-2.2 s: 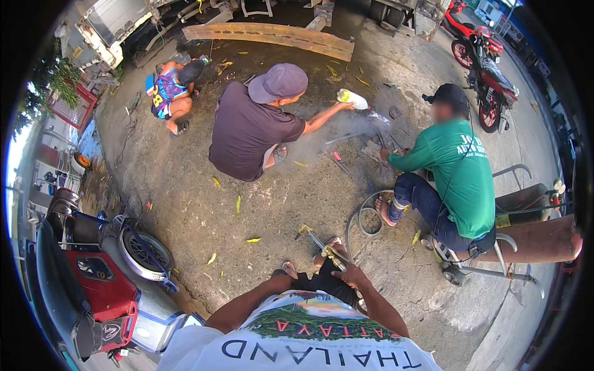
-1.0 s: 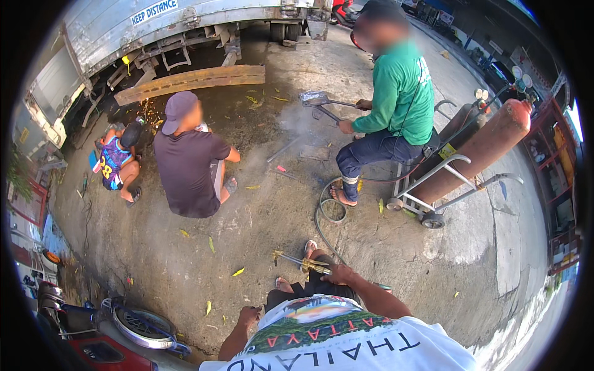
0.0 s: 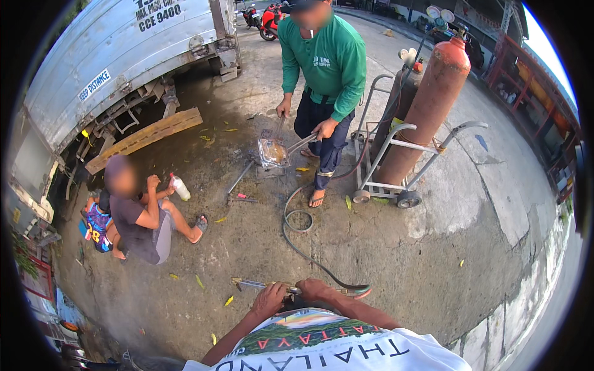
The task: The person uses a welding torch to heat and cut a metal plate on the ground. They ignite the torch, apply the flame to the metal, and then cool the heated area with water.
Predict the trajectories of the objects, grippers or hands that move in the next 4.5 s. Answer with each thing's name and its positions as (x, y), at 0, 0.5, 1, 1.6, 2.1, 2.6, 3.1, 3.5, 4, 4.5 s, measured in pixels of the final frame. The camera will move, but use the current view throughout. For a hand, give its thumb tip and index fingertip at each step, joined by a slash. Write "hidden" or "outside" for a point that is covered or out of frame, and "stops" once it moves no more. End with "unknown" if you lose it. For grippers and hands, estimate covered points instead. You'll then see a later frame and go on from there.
brass cutting torch: (286, 290) (280, 294) (246, 292) (241, 297) (270, 291) (346, 270) (373, 192) (407, 97) (422, 59) (419, 69)
red and green twin gas hose: (293, 224) (294, 223) (292, 223) (290, 222) (289, 222) (306, 250) (398, 240) (460, 159) (471, 98) (442, 139)
left hand: (284, 302)/(284, 288) (279, 301)/(277, 291) (247, 300)/(244, 292) (240, 303)/(239, 297) (258, 303)/(251, 297) (327, 284)/(321, 275) (360, 212)/(354, 205) (395, 120)/(389, 119) (413, 75)/(408, 76) (416, 83)/(410, 84)
right hand: (300, 296)/(300, 290) (291, 300)/(290, 294) (255, 301)/(252, 292) (249, 305)/(247, 295) (295, 280)/(306, 273) (359, 282)/(367, 276) (426, 204)/(417, 211) (490, 104)/(483, 106) (478, 28)/(475, 29) (463, 35)/(459, 32)

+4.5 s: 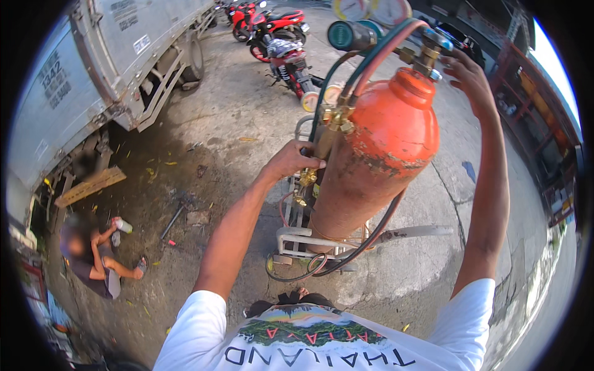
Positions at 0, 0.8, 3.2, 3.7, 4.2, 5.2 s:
brass cutting torch: (322, 148) (322, 153) (334, 125) stops
red and green twin gas hose: (382, 223) (316, 255) stops
left hand: (324, 166)/(320, 160) (327, 165)/(317, 151) (224, 325)/(224, 332) (218, 283)/(215, 289) (208, 217)/(204, 220) (366, 91)/(371, 87)
right hand: (451, 58)/(444, 48) (426, 31)/(425, 22) unknown

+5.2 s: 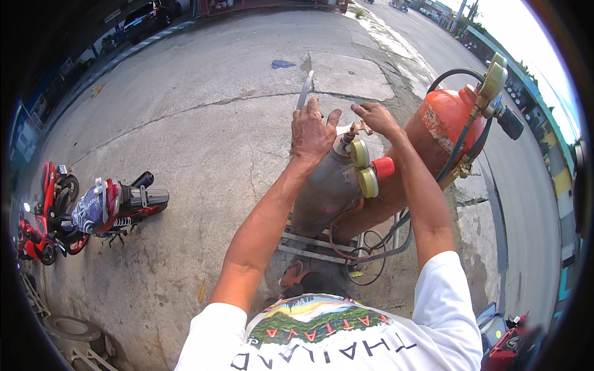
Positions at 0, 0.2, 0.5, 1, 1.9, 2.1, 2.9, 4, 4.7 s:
flat metal cylinder wrench: (347, 129) (349, 127) (352, 137) (354, 141) (350, 139) (348, 145) (339, 151) (337, 144) (341, 139)
left hand: (339, 114)/(316, 104) (352, 124)/(336, 129) (345, 121)/(334, 128) (356, 129)/(348, 129) (348, 148)/(339, 142) (347, 154)/(339, 148) (331, 155)/(330, 156) (323, 152)/(318, 146) (337, 160)/(327, 135)
right hand: (353, 106)/(358, 108) (345, 123)/(355, 134) (347, 126)/(353, 139) (362, 133)/(350, 144) (348, 116)/(363, 134) (340, 119)/(357, 135) (344, 120)/(352, 137) (348, 121)/(353, 141) (361, 118)/(365, 130)

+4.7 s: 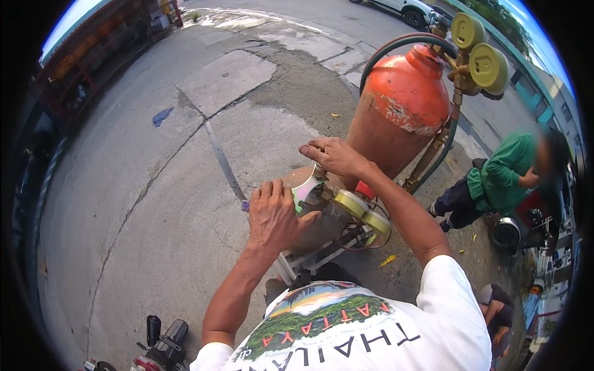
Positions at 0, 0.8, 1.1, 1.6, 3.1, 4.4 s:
left hand: (315, 213)/(284, 196) (334, 308)/(344, 298) (370, 318)/(378, 310) (396, 350)/(401, 343) (381, 273)/(380, 276) (363, 298)/(365, 292)
right hand: (302, 150)/(308, 153) (307, 364)/(301, 364) (287, 361)/(282, 362) outside (307, 339)/(303, 336) (282, 343)/(280, 341)

